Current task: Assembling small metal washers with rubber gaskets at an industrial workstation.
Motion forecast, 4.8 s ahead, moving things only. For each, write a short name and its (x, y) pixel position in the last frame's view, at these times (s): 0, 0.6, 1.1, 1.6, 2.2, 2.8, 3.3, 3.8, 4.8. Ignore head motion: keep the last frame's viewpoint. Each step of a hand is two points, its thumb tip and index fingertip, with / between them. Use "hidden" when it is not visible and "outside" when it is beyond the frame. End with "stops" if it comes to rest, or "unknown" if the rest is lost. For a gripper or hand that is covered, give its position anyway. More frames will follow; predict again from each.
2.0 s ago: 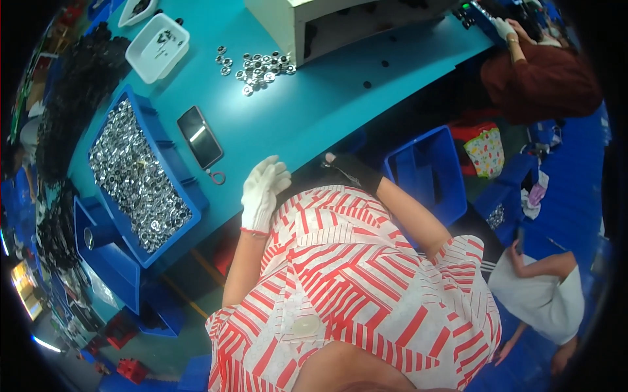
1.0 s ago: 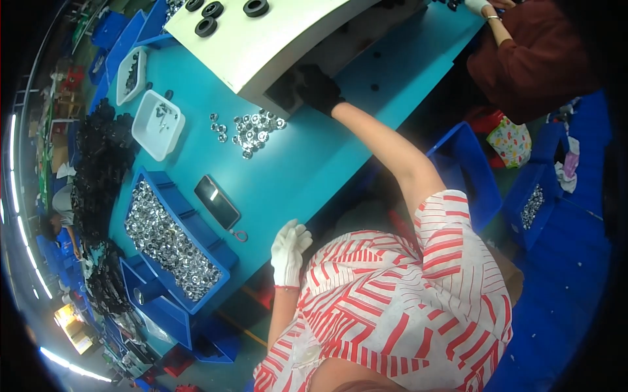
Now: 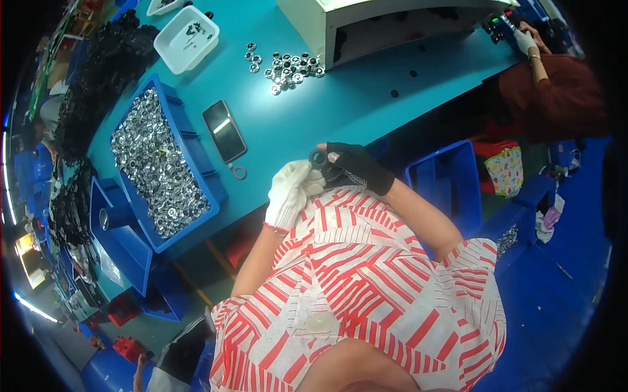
black rubber ring: (318, 158) (303, 165) (302, 171) (270, 172) (270, 171) hidden hidden hidden hidden
chrome metal washer: hidden hidden hidden (285, 100) (294, 131) hidden hidden hidden hidden
left hand: (306, 162)/(312, 163) (296, 171)/(306, 157) (295, 182)/(294, 159) (263, 175)/(268, 165) (265, 177)/(267, 165) (310, 173)/(309, 163) (304, 171)/(297, 156) (318, 173)/(314, 163) (315, 159)/(306, 142)
right hand: (331, 156)/(318, 149) (317, 177)/(309, 155) (313, 176)/(305, 159) (288, 102)/(284, 92) (298, 134)/(293, 121) (312, 177)/(309, 155) (306, 183)/(307, 159) (316, 183)/(318, 163) (317, 160)/(308, 147)

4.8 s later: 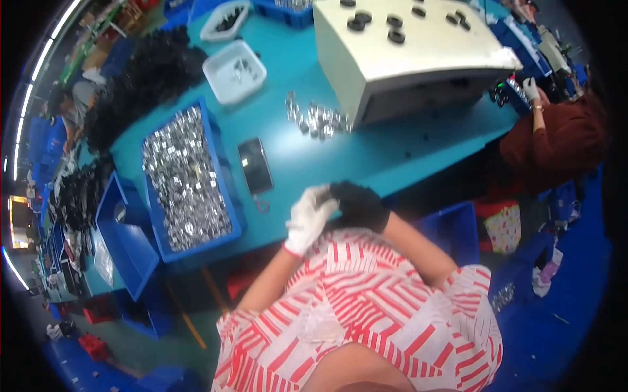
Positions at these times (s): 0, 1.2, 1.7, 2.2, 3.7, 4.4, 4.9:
black rubber ring: hidden (328, 202) (327, 209) (325, 211) (328, 211) (334, 207) (355, 205)
chrome metal washer: hidden (328, 202) (328, 209) (325, 211) hidden (334, 207) (356, 206)
left hand: (336, 202)/(330, 187) (328, 205)/(329, 194) (331, 208)/(328, 200) (328, 210)/(325, 196) (335, 214)/(329, 195) (326, 208)/(333, 196) (321, 208)/(325, 201)
right hand: (337, 204)/(330, 192) (331, 212)/(331, 193) (331, 216)/(331, 202) (332, 224)/(329, 203) (331, 222)/(331, 204) (337, 219)/(336, 199) (364, 195)/(354, 210)

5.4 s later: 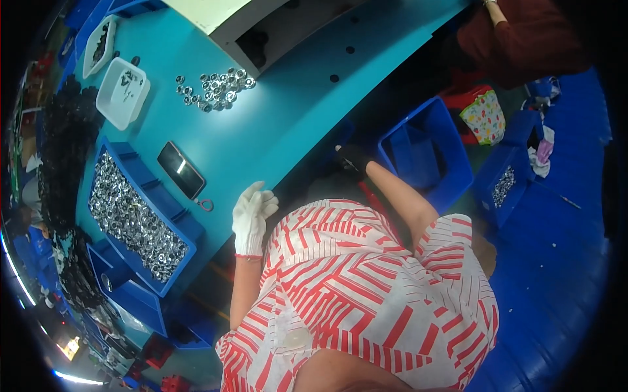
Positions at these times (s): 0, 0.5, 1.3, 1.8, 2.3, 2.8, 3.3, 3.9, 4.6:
black rubber ring: hidden hidden (272, 56) (269, 163) (255, 180) (255, 181) (238, 200) stops
left hand: (260, 191)/(262, 183) (269, 189)/(271, 182) (263, 187)/(265, 179) (260, 173)/(254, 159) (246, 188)/(252, 175) (249, 199)/(230, 183) (234, 204)/(234, 192) stops
right hand: (334, 148)/(339, 157) (291, 66)/(294, 63) (270, 59)/(272, 53) (279, 148)/(270, 162) (267, 190)/(253, 165) (265, 188)/(253, 163) (237, 111)/(232, 97) (252, 119)/(248, 110) (254, 124)/(254, 119)

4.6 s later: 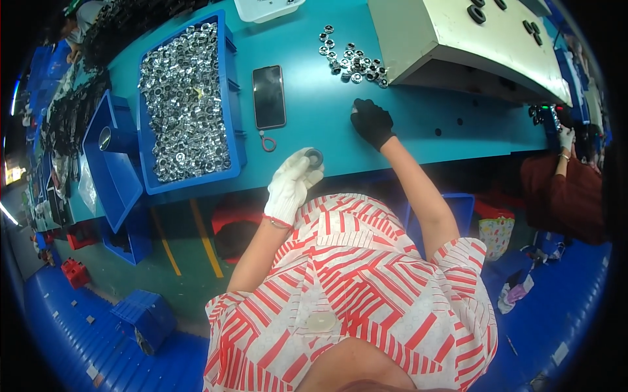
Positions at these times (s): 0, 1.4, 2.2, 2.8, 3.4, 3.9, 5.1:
black rubber ring: (313, 159) (333, 158) hidden hidden hidden (333, 157) hidden
chrome metal washer: (354, 110) (338, 158) hidden hidden hidden hidden hidden
left hand: (306, 158)/(311, 149) (327, 159)/(334, 149) (349, 167)/(338, 152) (345, 155)/(338, 142) (344, 154)/(343, 141) (336, 158)/(335, 146) (339, 161)/(337, 143)
right hand: (357, 111)/(359, 107) (340, 168)/(344, 156) (338, 173)/(343, 157) (341, 160)/(345, 148) (341, 160)/(336, 144) (340, 168)/(340, 149) (336, 174)/(337, 150)

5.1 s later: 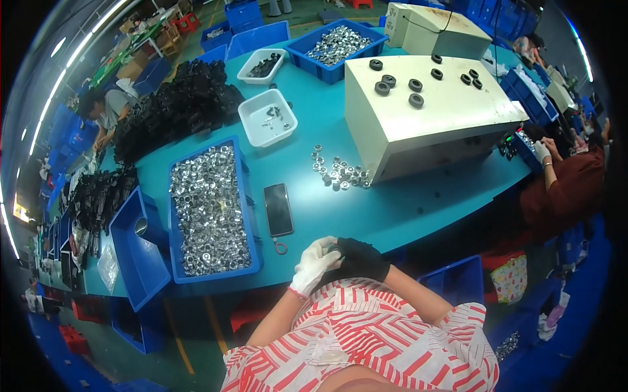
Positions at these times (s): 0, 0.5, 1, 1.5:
black rubber ring: hidden (337, 242) (337, 254) (339, 259)
chrome metal washer: hidden (338, 242) (339, 251) (341, 260)
right hand: (339, 264)/(337, 245) (340, 255)/(339, 232) (342, 265)/(339, 246) (348, 256)/(342, 254)

